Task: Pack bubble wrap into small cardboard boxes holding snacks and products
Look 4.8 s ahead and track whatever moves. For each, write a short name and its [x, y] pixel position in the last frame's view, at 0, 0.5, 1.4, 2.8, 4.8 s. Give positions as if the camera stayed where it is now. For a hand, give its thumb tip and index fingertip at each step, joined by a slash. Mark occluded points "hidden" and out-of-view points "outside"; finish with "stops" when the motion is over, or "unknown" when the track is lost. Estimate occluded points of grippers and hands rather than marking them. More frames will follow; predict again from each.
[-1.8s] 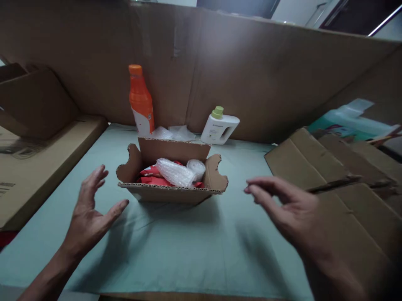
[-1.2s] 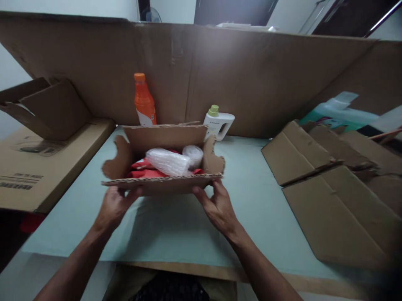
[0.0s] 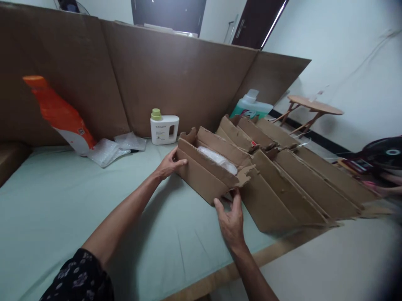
small cardboard box with red packets: [210, 170] [216, 153] [217, 142] stops
small cardboard box with white and red snack bag: outside outside outside outside [140, 168]
bubble wrap strip: [104, 152] [104, 152] [104, 152] [104, 152] [61, 220]
folded bubble wrap piece: [212, 156] [216, 142] [221, 136] stops
small bubble wrap roll: [231, 169] [228, 156] hidden hidden hidden
left hand: [189, 161]/[184, 150] [207, 166]/[197, 157] [205, 193]/[205, 188] outside [62, 197]/[81, 195]
right hand: [216, 197]/[230, 182] [211, 180]/[225, 168] [206, 181]/[204, 177] [113, 230]/[103, 221] [153, 187]/[161, 177]

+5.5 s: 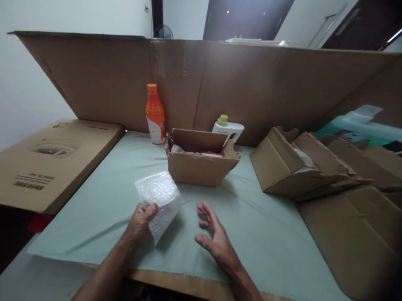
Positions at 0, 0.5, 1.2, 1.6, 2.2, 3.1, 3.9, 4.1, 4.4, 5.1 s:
bubble wrap strip: [160, 201] [192, 228] [188, 223] [202, 224] [200, 222] [192, 266] [191, 236] [189, 236] [189, 239] [181, 251]
left hand: [156, 203]/[160, 205] [142, 238]/[143, 234] [142, 210]/[139, 198] [187, 236]/[189, 208] [160, 215]/[156, 200] [190, 222]/[196, 203] [180, 270]/[187, 247] [178, 249]/[183, 235] [183, 258]/[186, 238] [178, 246]/[169, 220]
right hand: [200, 230]/[202, 201] [206, 227]/[205, 221] [232, 228]/[230, 225] [198, 225]/[195, 206] [250, 225]/[252, 217] outside [199, 267]/[190, 261] [203, 256]/[197, 244] [197, 259]/[190, 251] [193, 256]/[190, 243]

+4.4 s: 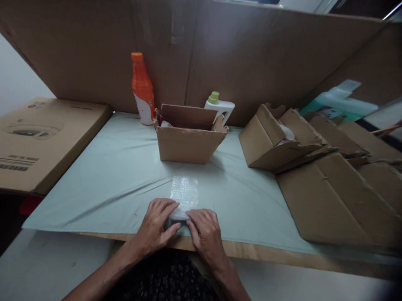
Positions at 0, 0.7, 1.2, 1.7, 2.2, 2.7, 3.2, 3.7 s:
small cardboard box with white and red snack bag: [190, 136] [190, 136] [190, 136] [192, 136] [190, 131] [192, 139] [200, 146] [318, 216]
bubble wrap strip: [182, 205] [175, 214] [206, 201] [211, 110] hidden hidden hidden hidden
left hand: [176, 219]/[179, 204] [172, 209]/[164, 191] [183, 152]/[185, 131] [174, 145]/[181, 145] [168, 141]/[171, 124] [175, 147]/[168, 140] [180, 156]/[173, 148] [284, 194]/[276, 176]
right hand: [189, 220]/[182, 214] [185, 217]/[183, 208] [214, 200]/[208, 198] [219, 112]/[215, 111] [203, 126]/[200, 124] [203, 152]/[207, 145] [220, 167]/[223, 160] [303, 251]/[308, 251]

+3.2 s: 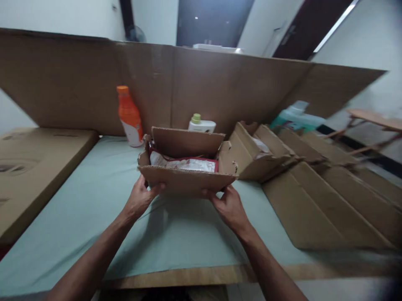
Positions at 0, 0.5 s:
small cardboard box with white and red snack bag: [187, 167] [298, 226]
left hand: [167, 181]/[161, 172] [266, 208]/[258, 189]
right hand: [206, 188]/[209, 179] [294, 265]/[299, 263]

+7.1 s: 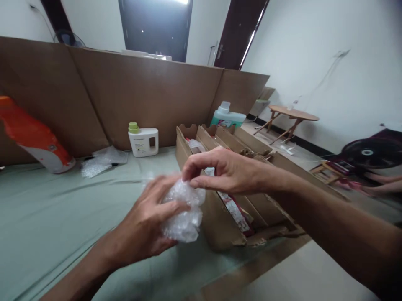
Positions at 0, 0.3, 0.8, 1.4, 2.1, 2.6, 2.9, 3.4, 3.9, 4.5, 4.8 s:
bunch of bubble wrap pieces: [182, 213] [146, 219] [147, 223] [130, 239] [132, 241] [97, 255] outside [93, 160] [88, 157] [84, 157] [94, 157]
folded bubble wrap piece: [195, 146] [195, 146] [195, 146] [194, 144] [121, 198] hidden hidden hidden hidden hidden hidden
left hand: [172, 226]/[182, 209] [135, 214]/[123, 176] [136, 224]/[141, 203] [113, 225]/[117, 204] [117, 238]/[128, 214] [79, 255]/[95, 223] [13, 180]/outside [88, 174]/[79, 154] [87, 180]/[92, 163] [77, 171]/[61, 155] [82, 174]/[74, 156]
right hand: [203, 161]/[198, 160] [219, 145]/[218, 145] [226, 124]/[225, 125] [191, 148]/[181, 134] [193, 140]/[187, 143] [191, 138]/[195, 143] unknown

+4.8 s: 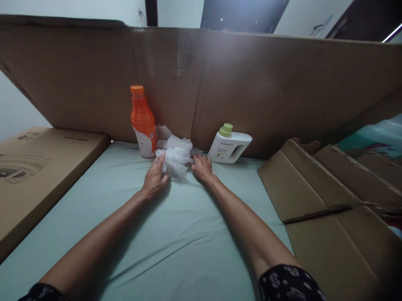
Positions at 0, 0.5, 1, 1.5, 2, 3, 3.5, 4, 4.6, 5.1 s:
small cardboard box with white and red snack bag: [349, 251] [349, 251] [349, 251] [349, 251] [298, 295] [173, 248] [169, 251] [164, 254] [184, 196] [181, 186]
bunch of bubble wrap pieces: [176, 156] [168, 163] stops
long bubble wrap sheet: hidden [199, 195] [199, 195] [199, 195] [199, 195] [194, 191] [239, 212] [320, 279] stops
left hand: [166, 172]/[163, 152] [152, 192]/[138, 171] [166, 185]/[162, 173] outside/[165, 288] outside/[156, 280] [127, 299]/[122, 286] unknown
right hand: [190, 163]/[189, 157] [207, 165]/[206, 156] [190, 289]/[185, 268] unknown

